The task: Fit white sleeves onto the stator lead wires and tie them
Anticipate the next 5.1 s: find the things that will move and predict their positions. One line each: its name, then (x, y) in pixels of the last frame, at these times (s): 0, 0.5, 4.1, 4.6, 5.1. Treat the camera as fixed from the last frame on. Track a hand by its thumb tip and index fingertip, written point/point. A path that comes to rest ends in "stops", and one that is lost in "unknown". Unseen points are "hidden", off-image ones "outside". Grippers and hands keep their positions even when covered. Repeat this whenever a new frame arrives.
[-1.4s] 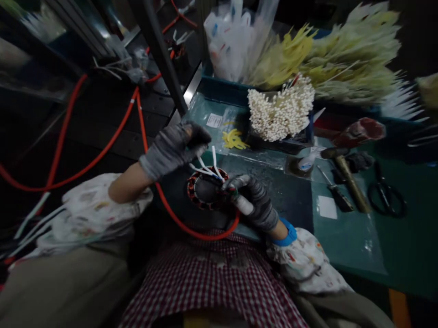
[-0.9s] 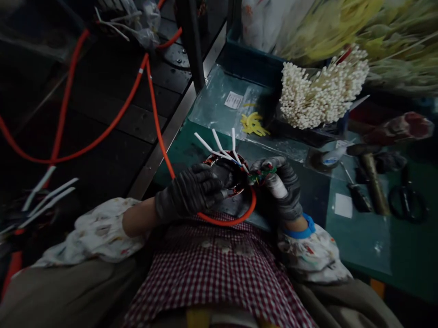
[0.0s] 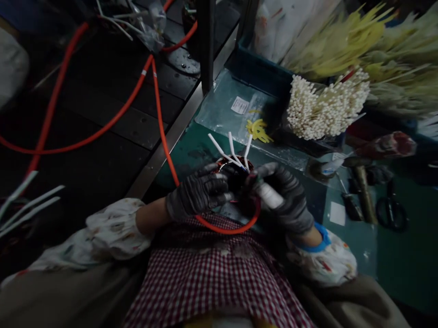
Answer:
copper-wound stator with white sleeves and orange cable: (231, 179) (226, 177) (250, 193) (252, 190) (247, 190)
left hand: (221, 196)/(230, 200) (221, 196)/(230, 196) (243, 210)/(256, 185) (240, 209)/(259, 186) (234, 209)/(247, 181)
right hand: (247, 181)/(253, 180) (240, 184)/(241, 181) (245, 212)/(256, 186) (240, 212)/(265, 182) (264, 210)/(267, 201)

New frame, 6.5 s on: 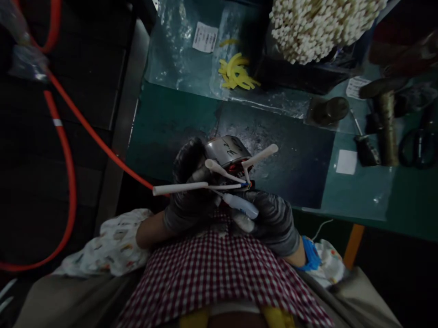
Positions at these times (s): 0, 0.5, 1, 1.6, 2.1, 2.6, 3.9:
copper-wound stator with white sleeves and orange cable: (227, 164) (231, 164) (237, 165) (242, 160) (227, 148) (213, 138) (217, 155)
small white glue bottle: (241, 205) (240, 208) (248, 203) (255, 199) (324, 169) (352, 96) (343, 112)
right hand: (231, 212)/(219, 196) (228, 210)/(221, 196) (237, 205)/(231, 194) (244, 198)/(239, 187) (305, 168)/(305, 162) (340, 104)/(352, 87) (241, 187)/(239, 182)

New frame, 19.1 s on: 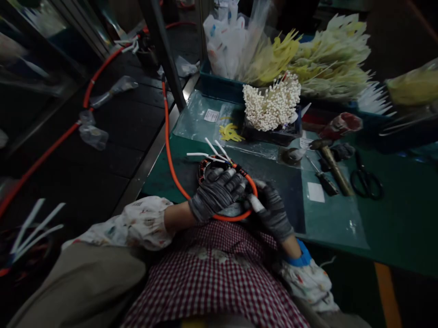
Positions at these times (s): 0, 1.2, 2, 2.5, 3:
left hand: (232, 191)/(243, 186) (242, 204)/(243, 197) (224, 130)/(220, 129) (219, 120)/(218, 121) (211, 166)/(219, 161)
right hand: (248, 195)/(246, 184) (248, 201)/(249, 201) (225, 181)/(228, 178) (219, 185)/(223, 182) (262, 165)/(254, 167)

